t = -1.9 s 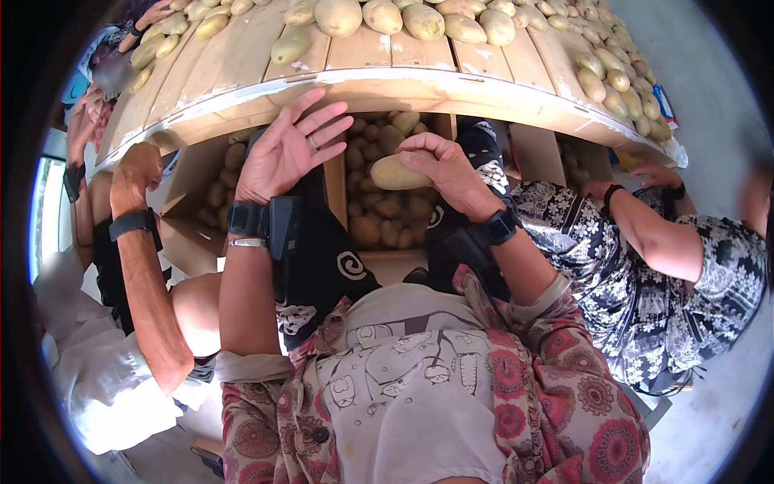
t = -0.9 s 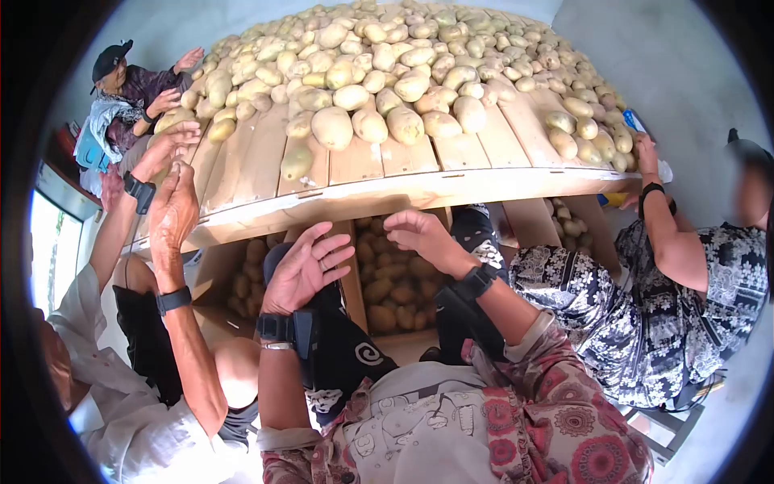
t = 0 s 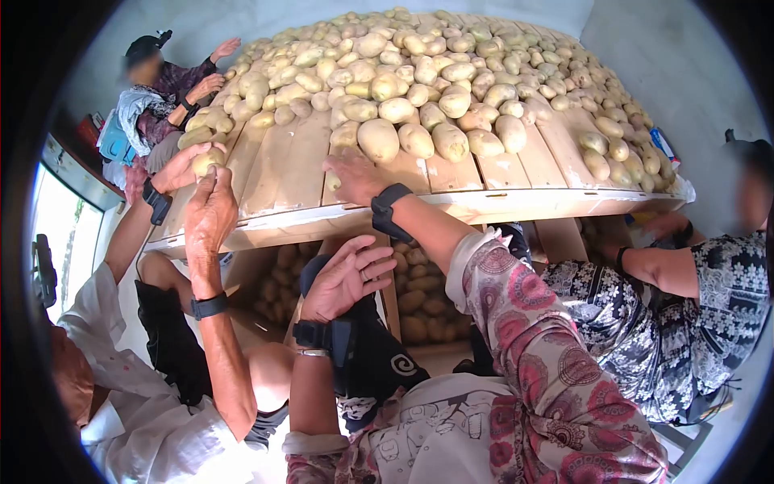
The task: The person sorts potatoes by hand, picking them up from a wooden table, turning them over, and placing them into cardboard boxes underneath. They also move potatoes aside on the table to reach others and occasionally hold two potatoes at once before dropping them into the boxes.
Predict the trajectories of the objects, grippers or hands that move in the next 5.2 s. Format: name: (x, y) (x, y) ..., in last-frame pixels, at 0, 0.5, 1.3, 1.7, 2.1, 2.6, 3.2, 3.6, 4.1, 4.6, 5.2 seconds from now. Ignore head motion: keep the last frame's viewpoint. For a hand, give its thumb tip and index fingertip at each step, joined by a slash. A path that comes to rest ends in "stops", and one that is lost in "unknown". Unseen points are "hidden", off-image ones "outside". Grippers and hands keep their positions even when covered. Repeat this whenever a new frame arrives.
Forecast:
greenish oval potato: (334, 180) (412, 248) (422, 265) (414, 266) (414, 261) (418, 262) (450, 291) (456, 282) (456, 282) (456, 282) hidden
left hand: (350, 256)/(372, 239) (387, 262)/(398, 243) (398, 258)/(411, 254) (392, 261)/(412, 253) (397, 264)/(409, 248) (401, 279)/(408, 253) (386, 268)/(401, 242) (387, 265)/(402, 241) (389, 264)/(405, 240) (394, 262)/(409, 239) (393, 257)/(411, 237)
right hand: (339, 195)/(329, 170) (438, 226)/(414, 223) (448, 258)/(434, 253) (433, 285)/(428, 251) (443, 272)/(435, 245) (447, 256)/(422, 261) (449, 294)/(442, 285) (456, 278)/(450, 272) (456, 252)/(457, 263) (385, 176)/(394, 143) (364, 154)/(380, 124)

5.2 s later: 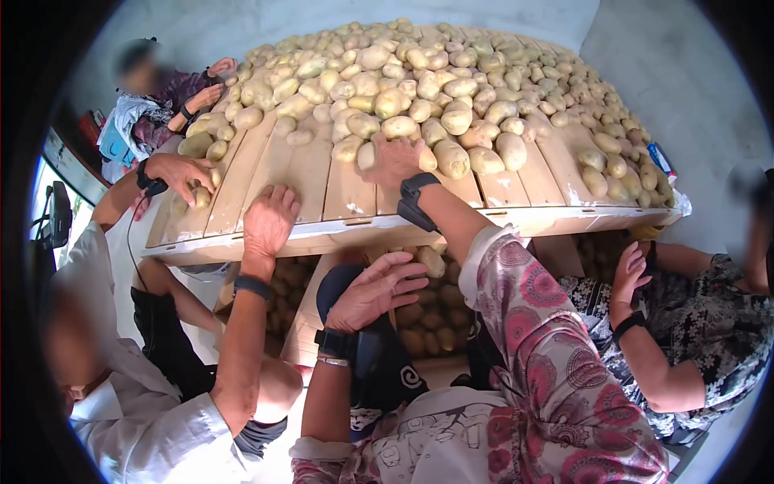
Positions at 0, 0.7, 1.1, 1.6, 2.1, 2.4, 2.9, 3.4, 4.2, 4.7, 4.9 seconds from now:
large round potato: (373, 156) (403, 231) (430, 269) (411, 280) (401, 285) (404, 283) (417, 278) (422, 279) (457, 307) stops
left hand: (393, 276)/(411, 257) (384, 267)/(398, 242) (404, 277)/(416, 259) (387, 262)/(416, 267) (390, 301)/(404, 261) (392, 301)/(405, 258) (397, 295)/(410, 259) (403, 288)/(413, 265) unknown
right hand: (366, 170)/(383, 140) (411, 251)/(409, 210) (469, 245)/(430, 251) (440, 270)/(428, 251) (449, 280)/(430, 272) (452, 279)/(434, 268) (446, 284)/(435, 274) (425, 301)/(421, 266) (487, 256)/(484, 256) (496, 262)/(489, 262) (482, 263)/(478, 264)

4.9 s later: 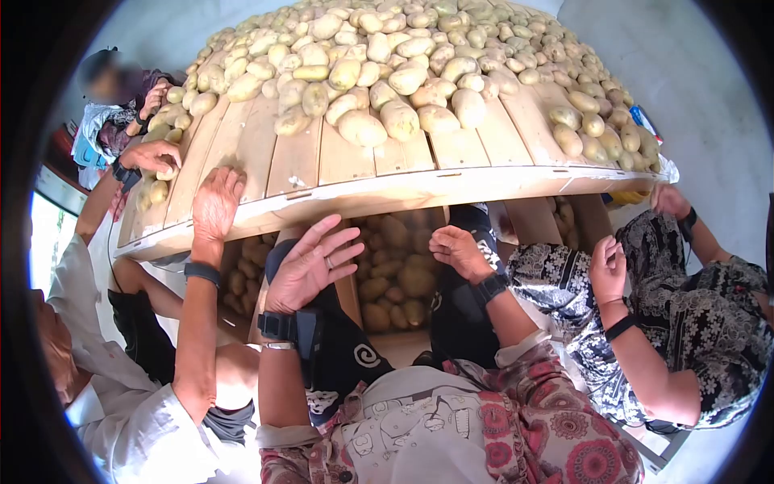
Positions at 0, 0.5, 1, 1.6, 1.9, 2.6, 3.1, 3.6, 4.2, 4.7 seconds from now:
long blemished potato: (399, 120) (399, 120) (394, 117) (395, 167) (355, 256) (333, 258) (349, 280) (355, 257) (350, 263) (335, 258)
left hand: (318, 248)/(338, 217) (322, 246)/(342, 217) (329, 247)/(348, 218) (328, 247)/(345, 217) (326, 240)/(356, 231) (319, 274)/(325, 238) (316, 246)/(344, 227) (313, 236)/(353, 251) (315, 250)/(348, 247) (311, 267)/(326, 240)
right hand: (437, 231)/(435, 233) (405, 121)/(418, 102) (399, 139)/(392, 113) (400, 194)/(399, 147) (374, 278)/(343, 235) (376, 249)/(343, 272) (367, 258)/(350, 251) (358, 274)/(357, 237) (354, 290)/(338, 251) (367, 255)/(353, 240)

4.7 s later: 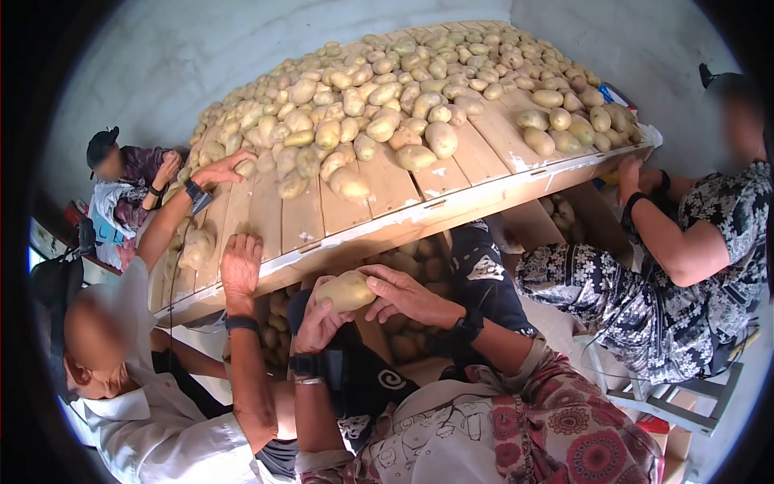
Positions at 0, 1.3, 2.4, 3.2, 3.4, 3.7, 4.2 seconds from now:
long blemished potato: (346, 292) (344, 302) (423, 256) hidden hidden hidden hidden
left hand: (326, 301)/(336, 278) (311, 291)/(340, 289) (313, 290)/(329, 266) (321, 291)/(337, 269) stops
right hand: (369, 283)/(359, 274) (350, 318)/(336, 281) (423, 274)/(417, 238) (420, 268)/(424, 262) (383, 266)/(388, 266) (345, 208)/(352, 180) (340, 212)/(343, 178)

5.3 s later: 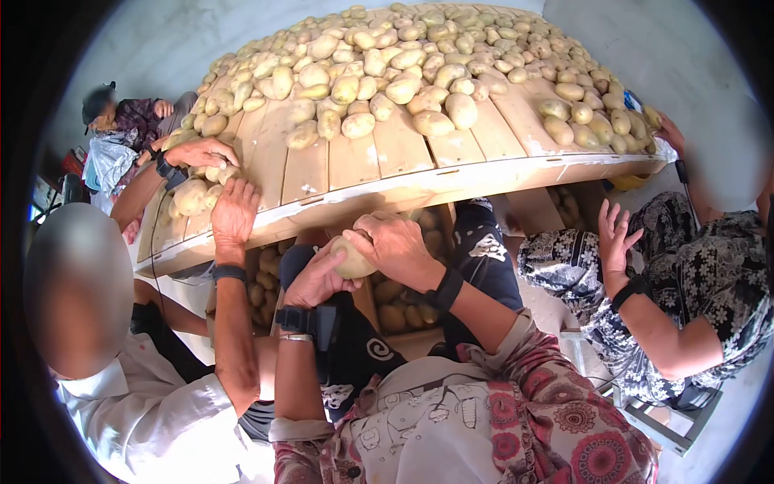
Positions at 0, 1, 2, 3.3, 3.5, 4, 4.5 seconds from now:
smooth oval yellow potato: (353, 257) (359, 256) (384, 246) (287, 172) (264, 191) stops
left hand: (340, 248)/(358, 241) (330, 250)/(340, 217) (360, 262)/(365, 230) (354, 258)/(368, 235) (348, 257)/(363, 236) (356, 248)/(368, 228) (317, 237)/(332, 212)
right hand: (349, 236)/(362, 231) (368, 233)/(356, 241) (384, 234)/(374, 226) (295, 180)/(297, 153) (322, 198)/(315, 181) (441, 214)/(435, 209) (470, 131)/(483, 115)

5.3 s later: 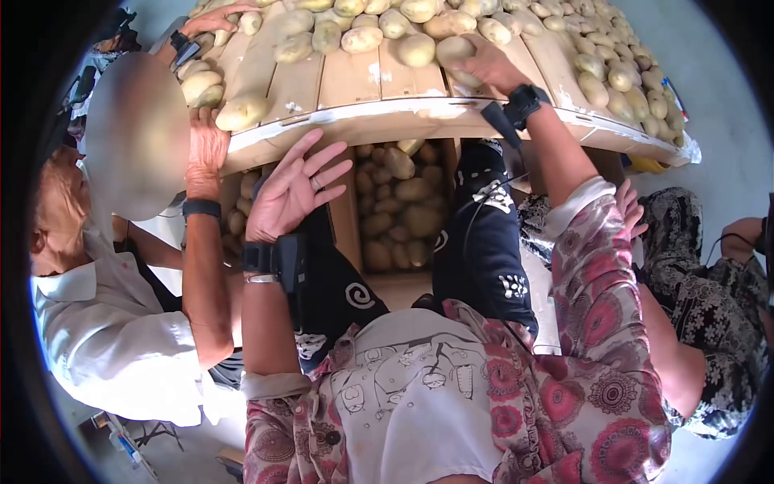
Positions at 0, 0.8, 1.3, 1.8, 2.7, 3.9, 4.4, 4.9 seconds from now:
large oval tan potato: (460, 58) (320, 163) (276, 182) (330, 154) (330, 168) (275, 164) (287, 148) (315, 157)
left hand: (297, 159)/(322, 132) (293, 148)/(336, 144) (269, 147)/(317, 135) (296, 148)/(333, 131) (329, 171)/(344, 149) (238, 160)/(291, 146) (255, 152)/(312, 141) (285, 160)/(334, 149)
right hand: (447, 63)/(456, 40) (320, 162)/(315, 133) (262, 198)/(244, 162) (337, 127)/(326, 127) (349, 145)/(344, 127) (413, 189)/(422, 176) (416, 190)/(428, 171) (393, 206)/(402, 186)

